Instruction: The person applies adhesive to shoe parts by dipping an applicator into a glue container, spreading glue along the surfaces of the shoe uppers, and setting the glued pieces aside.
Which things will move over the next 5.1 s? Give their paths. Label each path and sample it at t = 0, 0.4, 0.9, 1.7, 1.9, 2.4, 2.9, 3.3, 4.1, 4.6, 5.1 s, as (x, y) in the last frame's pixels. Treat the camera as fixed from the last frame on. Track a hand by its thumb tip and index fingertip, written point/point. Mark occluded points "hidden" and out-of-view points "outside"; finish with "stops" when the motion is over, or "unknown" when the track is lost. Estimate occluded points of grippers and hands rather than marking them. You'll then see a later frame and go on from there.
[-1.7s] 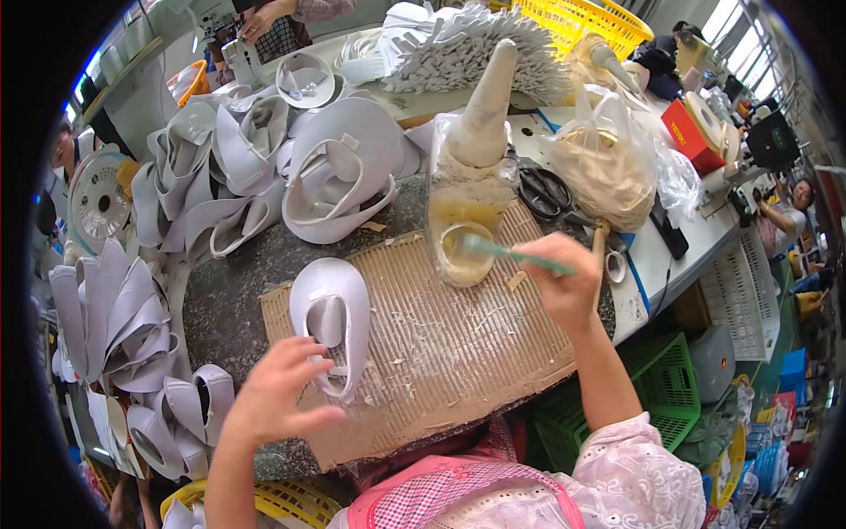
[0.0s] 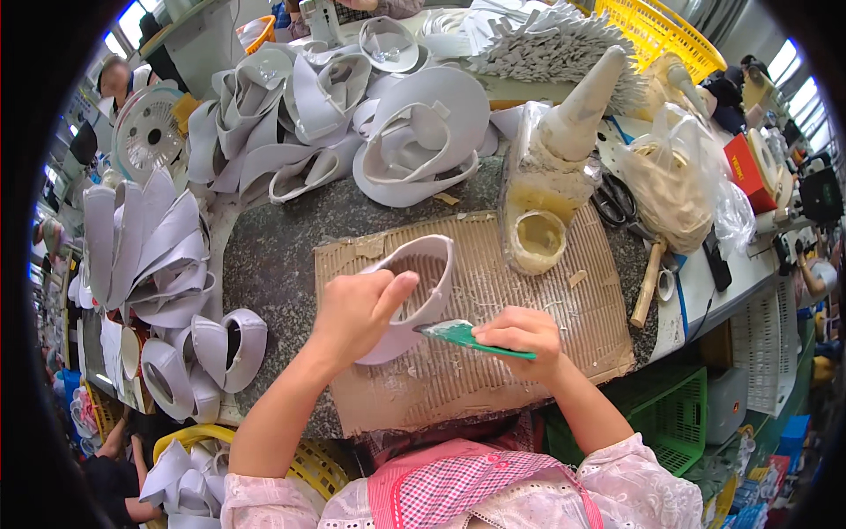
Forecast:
white shoe upper: (403, 299) (388, 294) (390, 295) (407, 310) (414, 309) (426, 311) (419, 282) (355, 260) (416, 278) (372, 269) (421, 277)
green glue brush: (473, 339) (391, 351) (446, 303) (434, 383) (441, 379) (444, 389) (606, 267) (569, 269) (450, 330) (546, 322) (471, 286)
left hand: (411, 280)/(390, 296) (324, 313)/(328, 311) (330, 316)/(332, 306) (366, 356)/(402, 308) (364, 349)/(405, 296) (383, 335)/(396, 296) (349, 299)/(350, 277) (261, 298)/(266, 270) (379, 250)/(408, 226) (329, 262)/(348, 225) (440, 372)/(438, 362)
right hand: (483, 347)/(482, 337) (422, 353)/(406, 350) (449, 311)/(448, 300) (450, 362)/(449, 358) (456, 356)/(456, 355) (461, 371)/(459, 368) (608, 265)/(612, 257) (593, 264)/(596, 259) (465, 336)/(459, 327) (574, 295)/(555, 292) (482, 277)/(481, 264)

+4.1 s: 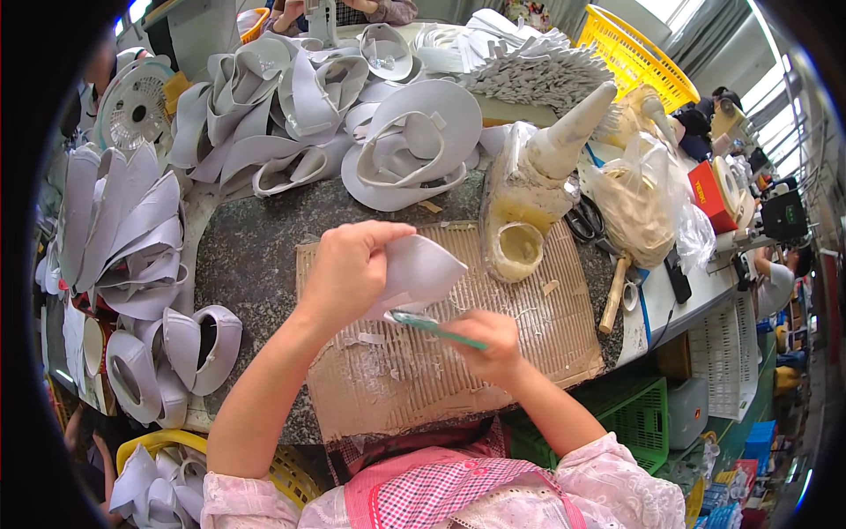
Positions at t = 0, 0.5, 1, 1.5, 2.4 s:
white shoe upper: (412, 275) (392, 256) (410, 277) (395, 289) (390, 302)
green glue brush: (436, 329) (527, 324) (461, 286) (443, 255) (554, 275)
left hand: (376, 246)/(406, 225) (343, 247)/(370, 211) (423, 372)/(422, 361) (406, 377)/(403, 368) (363, 382)/(369, 358)
right hand: (450, 336)/(445, 327) (553, 299)/(536, 296) (473, 278)/(472, 266) (440, 266)/(440, 261) (590, 271)/(590, 263)

